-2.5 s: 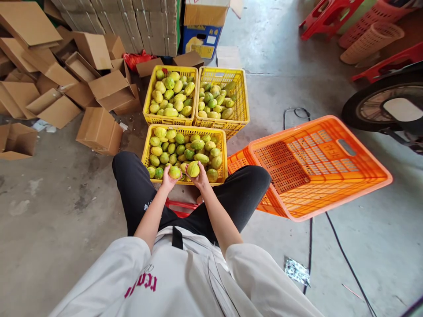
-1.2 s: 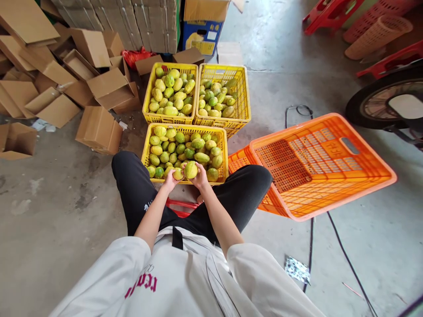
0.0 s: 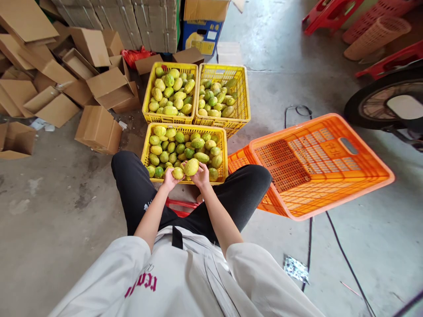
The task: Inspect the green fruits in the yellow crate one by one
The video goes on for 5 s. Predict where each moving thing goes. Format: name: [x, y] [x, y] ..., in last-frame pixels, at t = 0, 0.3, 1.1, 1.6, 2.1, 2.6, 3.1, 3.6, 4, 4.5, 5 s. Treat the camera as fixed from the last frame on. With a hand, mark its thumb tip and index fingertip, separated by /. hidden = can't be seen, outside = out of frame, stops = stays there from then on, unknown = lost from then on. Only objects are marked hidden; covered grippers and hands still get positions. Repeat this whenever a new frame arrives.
right hand: [197, 161]/[192, 160] [204, 159]/[197, 158] [197, 161]/[195, 162] [202, 158]/[195, 159] [201, 159]/[197, 160] [203, 159]/[196, 155] [189, 165]/[189, 165] [195, 161]/[192, 161] [195, 161]/[193, 161] [199, 160]/[196, 162] [201, 158]/[195, 157]

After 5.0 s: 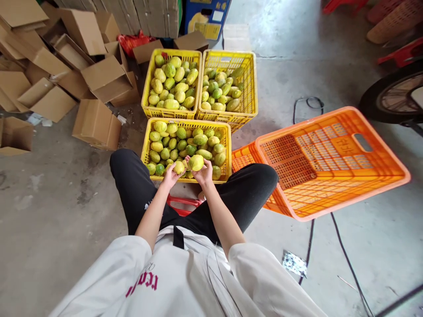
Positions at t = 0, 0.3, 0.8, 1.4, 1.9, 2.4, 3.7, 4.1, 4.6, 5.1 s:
small yellow-green fruit: [179, 167] [176, 172] [176, 172] [173, 170] [173, 166] [175, 168] [173, 168] [177, 171] [206, 115] hidden
left hand: [175, 163]/[177, 162] [178, 164]/[176, 165] [176, 165]/[176, 165] [172, 164]/[175, 163] [170, 160]/[173, 159] [172, 161]/[174, 162] [173, 161]/[174, 163] [174, 164]/[178, 167] [201, 107]/[204, 108] [173, 158]/[173, 162]
right hand: [203, 156]/[197, 155] [202, 159]/[196, 160] [200, 160]/[196, 161] [203, 161]/[198, 161] [208, 158]/[202, 157] [206, 156]/[198, 155] [196, 160]/[193, 160] [195, 162]/[194, 164] unknown

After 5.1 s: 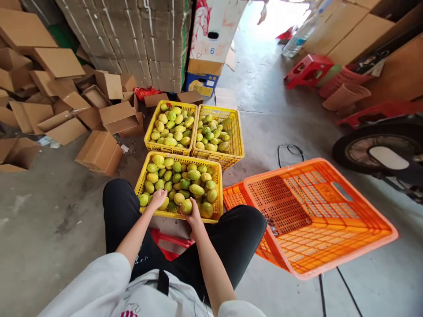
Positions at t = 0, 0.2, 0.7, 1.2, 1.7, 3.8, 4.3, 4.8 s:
oval yellow-green fruit: [186, 206] [187, 206] [177, 176] [170, 109] hidden hidden hidden hidden
left hand: [166, 191]/[166, 194] [165, 202]/[163, 200] [169, 207]/[166, 199] [167, 209]/[166, 201] [166, 207]/[163, 199] [155, 187]/[156, 188] [153, 187]/[153, 186] [155, 186]/[153, 184]
right hand: [189, 198]/[189, 200] [190, 198]/[188, 199] [179, 169]/[177, 172] [179, 118]/[178, 118] [205, 169]/[204, 167] [187, 207]/[189, 201] [190, 198]/[188, 198] [187, 200]/[186, 202]

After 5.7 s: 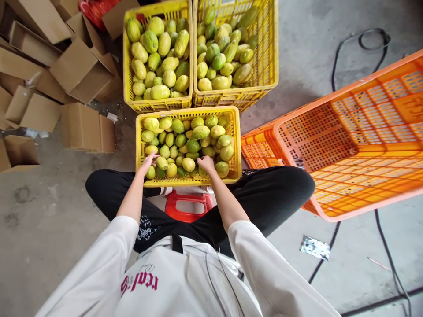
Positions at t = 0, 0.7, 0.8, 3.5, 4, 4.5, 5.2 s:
plump yellow fruit: hidden hidden hidden hidden hidden [173, 174] [168, 167]
large blotchy yellow-green fruit: hidden hidden hidden [221, 171] [210, 169] stops
right hand: [199, 159]/[198, 163] [199, 160]/[203, 163] [203, 159]/[206, 162] [217, 162]/[221, 160] [211, 169]/[216, 161] [203, 174]/[214, 163] [205, 155]/[204, 159]

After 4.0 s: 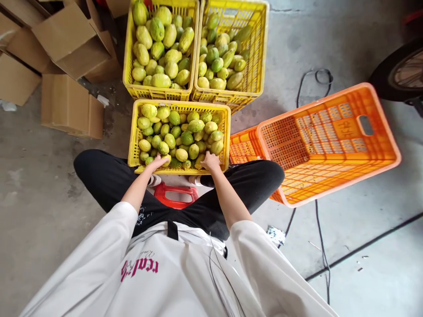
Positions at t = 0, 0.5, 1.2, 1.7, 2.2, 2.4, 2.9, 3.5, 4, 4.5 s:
plump yellow fruit: hidden [165, 164] [162, 155] [160, 160] [168, 162] [168, 162] [163, 157] [165, 154] [166, 152] [167, 156]
large blotchy yellow-green fruit: [200, 162] [200, 162] [201, 160] [198, 156] [196, 164] [196, 163] [191, 159] [186, 154] [187, 152] [189, 154]
left hand: [171, 159]/[164, 152] [171, 155]/[171, 159] [158, 144]/[166, 146] [152, 147]/[164, 147] [159, 150]/[175, 148] [159, 151]/[177, 147] [155, 147]/[170, 142] [157, 147]/[169, 142] [156, 148]/[168, 143] [157, 147]/[172, 142]
right hand: [201, 162]/[206, 155] [193, 166]/[203, 157] [198, 147]/[197, 151] [205, 145]/[190, 145] [202, 150]/[192, 151] [201, 149]/[193, 149] [193, 144]/[183, 145] [192, 146]/[184, 142] [194, 148]/[184, 140] [196, 143]/[187, 141]

